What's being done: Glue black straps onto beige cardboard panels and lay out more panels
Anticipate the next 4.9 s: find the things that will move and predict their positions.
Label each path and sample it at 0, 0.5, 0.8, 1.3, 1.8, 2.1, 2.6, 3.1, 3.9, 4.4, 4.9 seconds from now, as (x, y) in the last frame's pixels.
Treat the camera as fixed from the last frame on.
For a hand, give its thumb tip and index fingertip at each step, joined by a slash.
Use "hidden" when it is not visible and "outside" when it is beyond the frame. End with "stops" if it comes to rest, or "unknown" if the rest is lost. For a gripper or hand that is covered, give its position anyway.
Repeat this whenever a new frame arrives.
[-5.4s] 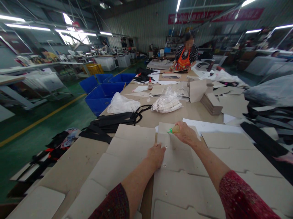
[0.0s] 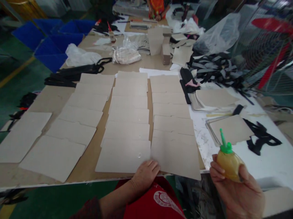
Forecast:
yellow glue bottle with green nozzle: (230, 164) (271, 183) (281, 188) (281, 188) (281, 188) (281, 188) (278, 184) (219, 152) (204, 143) (208, 143) (211, 157)
beige cardboard panel: (175, 155) (192, 163) (197, 165) (200, 168) (201, 174) (202, 170) (201, 163) (190, 160) (188, 148) (190, 148) (194, 151)
left hand: (157, 174)/(159, 171) (171, 175)/(172, 169) (176, 174)/(176, 172) (181, 180)/(180, 177) (182, 184)/(180, 183) (183, 182)/(182, 182) (169, 174)/(169, 164) (158, 144)/(154, 137) (157, 142)/(155, 133) (159, 145)/(157, 135) (162, 156)/(160, 143)
right hand: (243, 166)/(230, 154) (291, 189)/(269, 172) outside/(278, 177) unknown

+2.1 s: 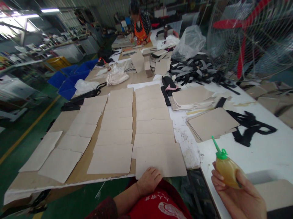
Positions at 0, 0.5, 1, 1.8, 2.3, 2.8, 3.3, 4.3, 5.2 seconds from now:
yellow glue bottle with green nozzle: (227, 170) (228, 168) (187, 145) (180, 140) (181, 139) (184, 152) (185, 157) (199, 174) (196, 166)
beige cardboard panel: (160, 161) (158, 155) (157, 155) (152, 144) (152, 143) (154, 145) (155, 150) (162, 162) (157, 162)
left hand: (160, 180)/(160, 180) (146, 172)/(146, 163) (137, 145)/(135, 139) (138, 144)/(137, 136) (139, 146)/(138, 138) (140, 156)/(140, 144) (140, 161)/(139, 149) (146, 172)/(148, 173) (143, 167)/(139, 159)
right hand: (239, 171)/(227, 161) (239, 169)/(227, 160) (190, 144)/(188, 142) (179, 138)/(185, 139) (181, 138)/(187, 139) (184, 151)/(190, 152) (185, 158)/(191, 158) (197, 174)/(203, 176) (194, 165)/(203, 168)

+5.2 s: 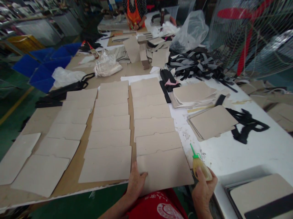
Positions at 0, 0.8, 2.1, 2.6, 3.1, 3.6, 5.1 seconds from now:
yellow glue bottle with green nozzle: (201, 168) (194, 188) (192, 181) (177, 182) (163, 183) (164, 183) hidden
left hand: (144, 172)/(138, 163) (144, 170)/(141, 168) unknown
right hand: (199, 167)/(207, 168) (192, 191)/(196, 180) (192, 185)/(191, 173) (177, 185)/(178, 175) (164, 185)/(162, 176) (165, 187)/(162, 177) unknown

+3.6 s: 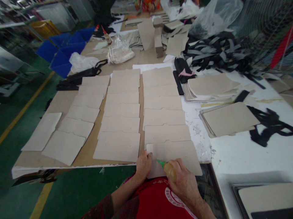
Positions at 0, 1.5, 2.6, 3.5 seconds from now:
yellow glue bottle with green nozzle: (169, 170) hidden (194, 147) (171, 144)
left hand: (150, 153)/(149, 155) (148, 154)/(146, 145) (147, 149)/(151, 145) (147, 150)/(151, 142)

